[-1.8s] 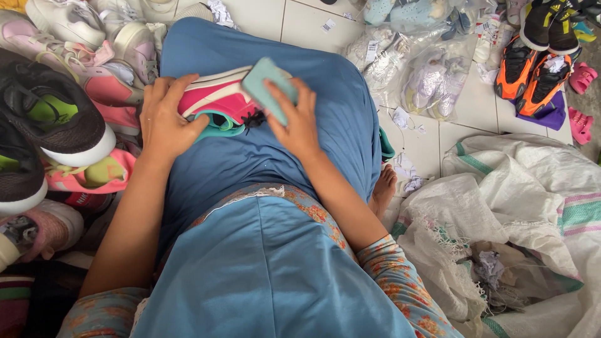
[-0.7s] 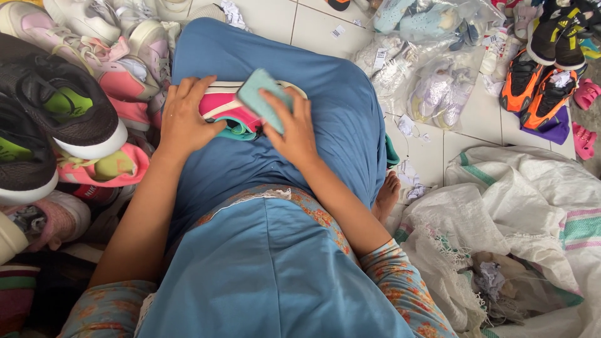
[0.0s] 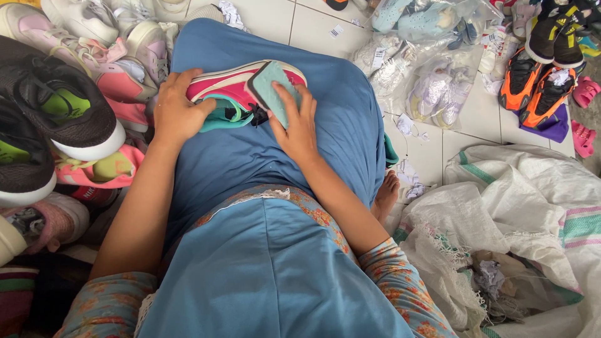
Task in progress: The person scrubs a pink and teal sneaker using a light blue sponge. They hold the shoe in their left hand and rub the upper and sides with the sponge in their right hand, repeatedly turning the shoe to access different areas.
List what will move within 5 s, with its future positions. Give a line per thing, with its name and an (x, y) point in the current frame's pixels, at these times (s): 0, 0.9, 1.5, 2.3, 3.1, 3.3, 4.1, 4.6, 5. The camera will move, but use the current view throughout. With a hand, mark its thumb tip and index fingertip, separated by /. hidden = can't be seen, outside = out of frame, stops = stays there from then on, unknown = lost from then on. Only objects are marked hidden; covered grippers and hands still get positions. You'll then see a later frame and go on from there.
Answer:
pink and teal sneaker: (242, 92) (241, 85) (241, 83) (252, 69) (254, 60) (249, 60) (244, 63) stops
light blue sponge: (274, 91) (280, 89) (297, 84) (279, 85) (273, 88) (290, 85) (280, 90) (253, 113) (264, 99)
left hand: (212, 103)/(199, 74) (204, 94)/(196, 71) (207, 92)/(199, 71) (218, 92)/(214, 75) (240, 103)/(249, 108) (238, 104)/(249, 111) (235, 103)/(251, 111) stops
right hand: (274, 111)/(278, 84) (278, 108)/(282, 82) (290, 105)/(300, 79) (276, 104)/(294, 78) (267, 109)/(281, 80) (281, 102)/(296, 76) (273, 114)/(284, 84) (260, 131)/(259, 104) (264, 122)/(269, 93)

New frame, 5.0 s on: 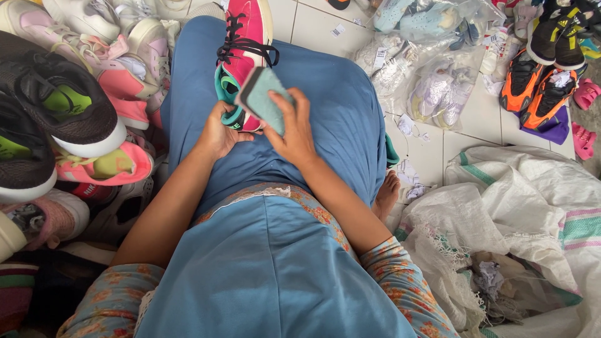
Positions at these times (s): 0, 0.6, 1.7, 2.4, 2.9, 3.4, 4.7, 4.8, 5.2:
pink and teal sneaker: (245, 61) (262, 68) (282, 85) (243, 88) (241, 103) (236, 109) (244, 106) (242, 104) (241, 94)
light blue sponge: (266, 99) (284, 86) (321, 78) (294, 84) (291, 88) (271, 95) (253, 103) (256, 101) (275, 92)
left hand: (233, 103)/(251, 110) (245, 107)/(254, 113) (251, 121)/(256, 100) (207, 108)/(204, 72) (216, 118)/(212, 78) (219, 133)/(215, 83) (216, 134)/(202, 75) (214, 132)/(204, 76) (221, 108)/(213, 70)
right hand: (265, 121)/(270, 92) (278, 106)/(293, 78) (309, 94)/(330, 71) (290, 102)/(302, 74) (281, 108)/(287, 79) (266, 117)/(268, 89) (254, 123)/(250, 94) (258, 121)/(257, 92) (274, 114)/(279, 84)

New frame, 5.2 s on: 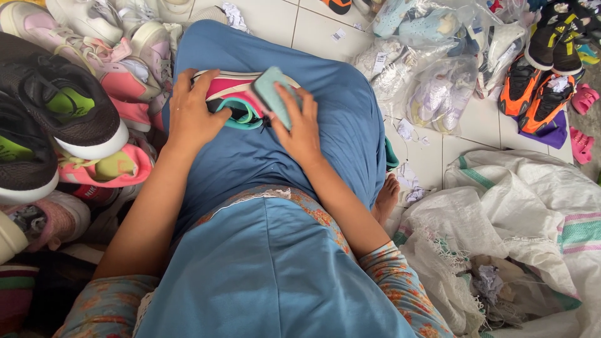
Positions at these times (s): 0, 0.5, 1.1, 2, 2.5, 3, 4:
pink and teal sneaker: (242, 97) (249, 92) (247, 88) (266, 75) (263, 75) (256, 71) (254, 73)
light blue sponge: (276, 95) (291, 91) (295, 88) (297, 83) (299, 83) (273, 94) (292, 90)
left hand: (223, 111)/(215, 73) (219, 90)/(213, 66) (211, 88)/(207, 67) (220, 98)/(220, 84) (240, 109)/(246, 103) (236, 112)/(257, 116) (235, 117)/(254, 115)
right hand: (275, 116)/(280, 86) (288, 109)/(296, 83) (289, 106)/(301, 80) (289, 102)/(310, 77) (289, 101)/(306, 76) (268, 120)/(277, 88) (283, 110)/(297, 82)

